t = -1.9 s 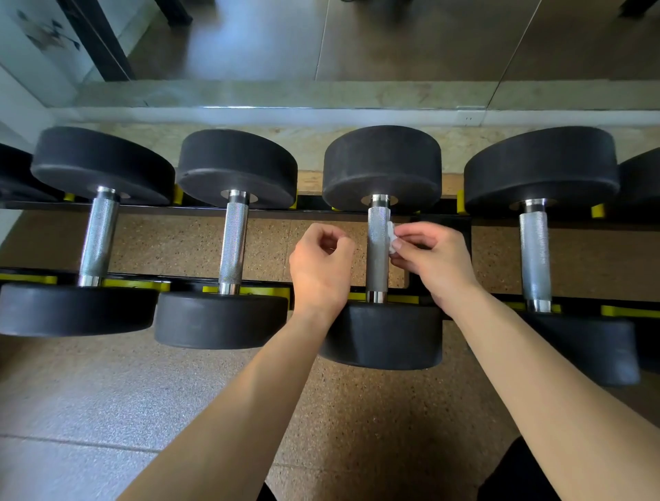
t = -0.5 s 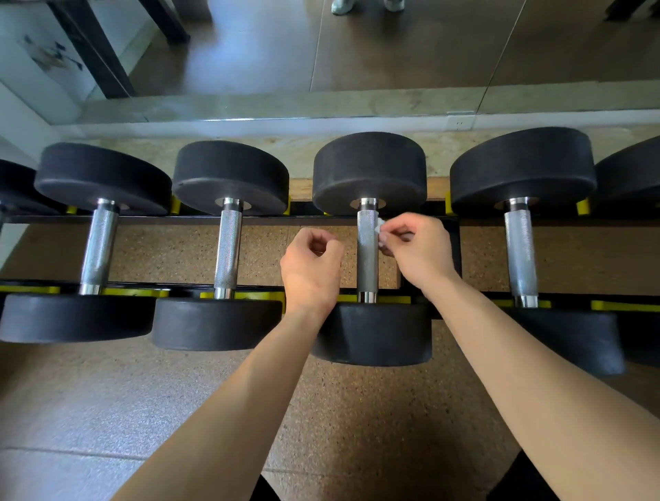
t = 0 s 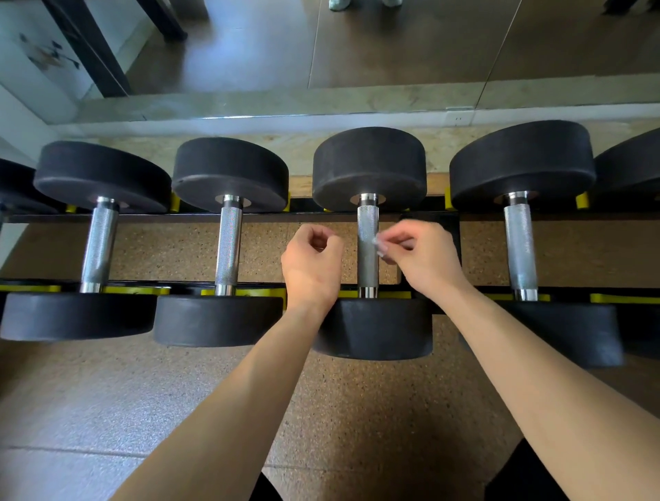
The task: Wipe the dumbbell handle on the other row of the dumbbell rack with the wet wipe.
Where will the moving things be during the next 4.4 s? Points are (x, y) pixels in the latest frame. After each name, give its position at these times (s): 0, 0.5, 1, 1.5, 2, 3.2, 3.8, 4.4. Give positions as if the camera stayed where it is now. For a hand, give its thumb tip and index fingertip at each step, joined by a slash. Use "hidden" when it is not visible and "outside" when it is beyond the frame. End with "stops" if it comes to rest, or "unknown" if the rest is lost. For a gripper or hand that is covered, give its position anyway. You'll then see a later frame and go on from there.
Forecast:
small white wet wipe: (378, 245) (377, 282) (372, 251) (373, 237) (351, 238) (218, 210) (220, 242) (223, 222)
left hand: (333, 240)/(337, 235) (334, 239)/(338, 235) (334, 239)/(340, 238) (335, 237)/(340, 236) (359, 246)/(358, 241) (209, 216)/(218, 207) (222, 243)/(218, 242) (222, 219)/(222, 218)
right hand: (376, 244)/(374, 238) (375, 280)/(376, 276) (371, 247)/(367, 243) (373, 229)/(368, 228) (353, 237)/(353, 232) (226, 253)/(220, 254) (222, 254)/(214, 261) (231, 254)/(221, 263)

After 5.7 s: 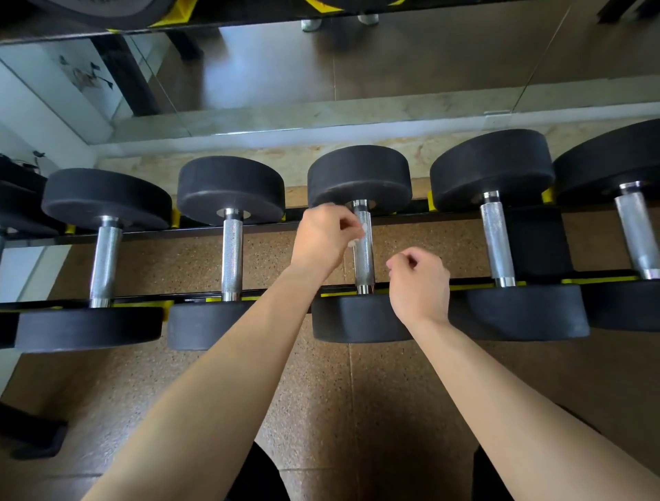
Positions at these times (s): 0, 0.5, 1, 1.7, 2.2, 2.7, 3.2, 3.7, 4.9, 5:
small white wet wipe: (357, 239) (376, 251) (367, 214) (371, 236) (361, 233) (365, 247) (376, 274) (374, 280) (355, 241) (359, 253)
left hand: (360, 230)/(359, 229) (377, 245)/(380, 244) (337, 238)/(344, 239) (339, 239)/(346, 236) (338, 236)/(345, 234) (339, 236)/(346, 235) (340, 236)/(347, 234) (341, 236)/(348, 234) (361, 240)/(358, 239) (362, 256)/(356, 256)
right hand: (399, 255)/(387, 264) (380, 250)/(378, 238) (371, 219)/(370, 213) (369, 231)/(366, 227) (361, 230)/(359, 226) (364, 245)/(363, 242) (372, 274)/(376, 271) (368, 281)/(374, 278) (403, 253)/(387, 255) (404, 254)/(388, 257)

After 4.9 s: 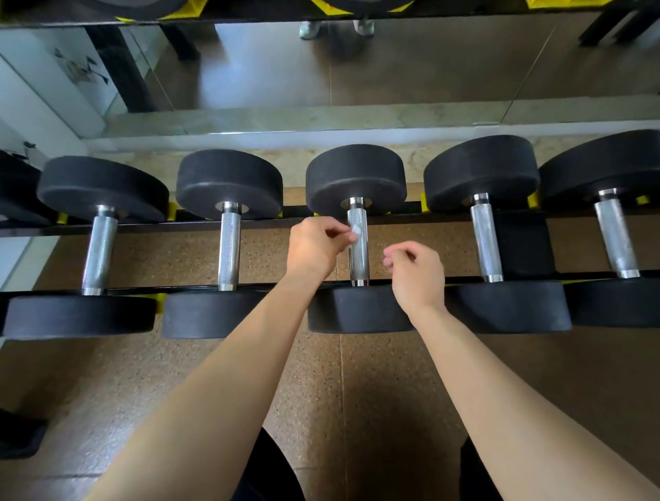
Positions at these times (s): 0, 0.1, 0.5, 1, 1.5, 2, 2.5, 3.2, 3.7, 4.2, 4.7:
small white wet wipe: (352, 237) (355, 248) (349, 247) (355, 275) (358, 262) (363, 264) (365, 278) (361, 271) (373, 273) (373, 265) (366, 261)
left hand: (357, 236)/(354, 234) (357, 251)/(352, 250) (352, 254)/(345, 251) (352, 286)/(346, 279) (358, 271)/(352, 265) (341, 242)/(346, 243) stops
right hand: (398, 249)/(383, 250) (398, 249)/(383, 252) (396, 250)/(384, 256) (394, 247)/(383, 254) (376, 251)/(368, 253) (367, 264)/(365, 255) (358, 277)/(366, 276) (359, 269)/(363, 267) (368, 273)/(372, 272) (371, 263)/(370, 262) (362, 260)/(363, 258)

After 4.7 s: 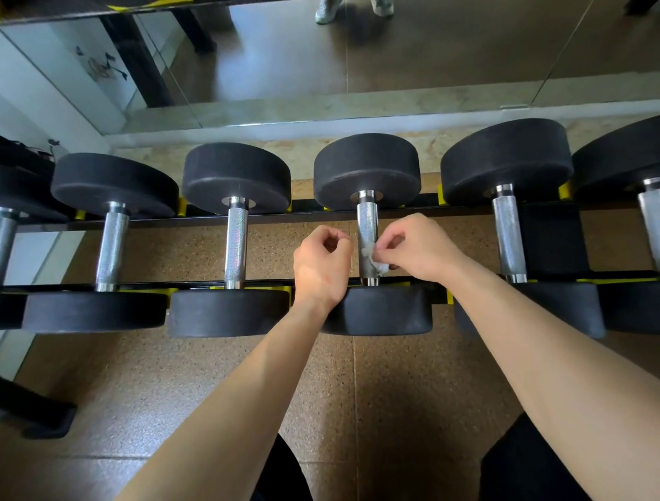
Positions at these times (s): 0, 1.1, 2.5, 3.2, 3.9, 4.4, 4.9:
small white wet wipe: (375, 258) (232, 237) (232, 220) (235, 249) (233, 260) (226, 229) (230, 216)
left hand: (344, 239)/(351, 242) (233, 237)/(230, 231) (235, 216)/(230, 215) (235, 251)/(228, 251) (231, 267)/(227, 264) (220, 236)/(225, 235) (206, 236)/(212, 235)
right hand: (371, 257)/(373, 256) (284, 234)/(266, 232) (250, 242)/(239, 249) (254, 240)/(245, 247) (255, 241)/(246, 252) (224, 232)/(229, 226) (234, 212)/(236, 212)

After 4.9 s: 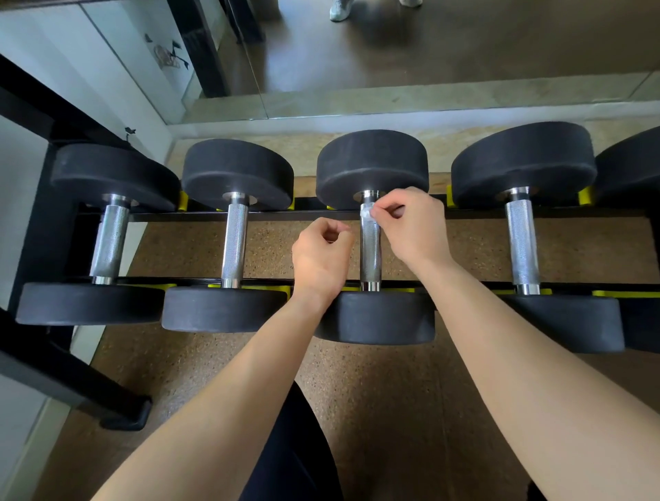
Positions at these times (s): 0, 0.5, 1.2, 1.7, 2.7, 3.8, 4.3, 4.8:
small white wet wipe: (368, 211) (380, 216) (379, 272) (371, 246) (363, 237) (385, 220) (379, 214) (385, 267)
left hand: (345, 232)/(351, 231) (343, 231)/(350, 230) (344, 232)/(351, 230) (342, 233)/(349, 231) (368, 236)/(361, 237) (355, 221)/(361, 221) (345, 225)/(350, 226) (346, 225)/(352, 223)
right hand: (374, 207)/(374, 207) (381, 208)/(377, 208) (381, 275)/(382, 272) (371, 244)/(374, 246) (412, 247)/(397, 246) (389, 215)/(388, 211) (380, 218)/(379, 210) (384, 268)/(382, 262)

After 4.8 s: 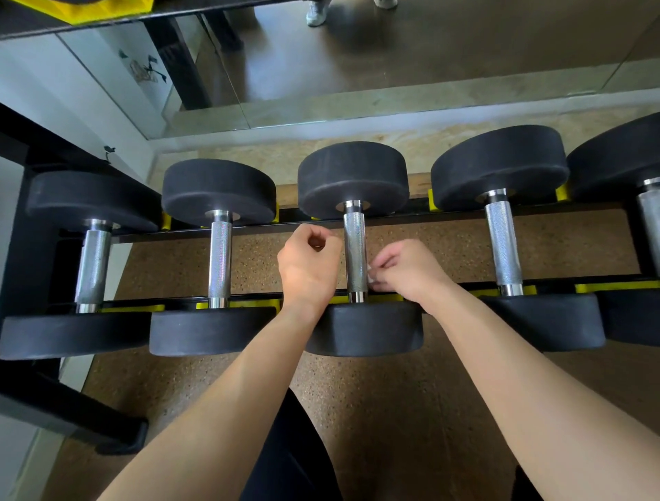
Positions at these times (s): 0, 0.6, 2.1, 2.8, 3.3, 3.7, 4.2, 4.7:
small white wet wipe: (371, 276) (368, 256) (318, 252) (203, 223) (211, 238) (212, 257) (215, 232) (212, 241)
left hand: (329, 238)/(335, 235) (328, 238)/(334, 238) (309, 241)/(318, 238) (204, 222)/(198, 215) (213, 232)/(212, 229) (215, 260)/(208, 258) (213, 231)/(211, 230) (214, 235)/(211, 235)
right hand: (370, 276)/(368, 271) (368, 252)/(365, 249) (315, 241)/(312, 241) (235, 265)/(225, 263) (233, 264)/(224, 267) (234, 264)/(223, 269) (237, 259)/(227, 264) (237, 253)/(227, 262)

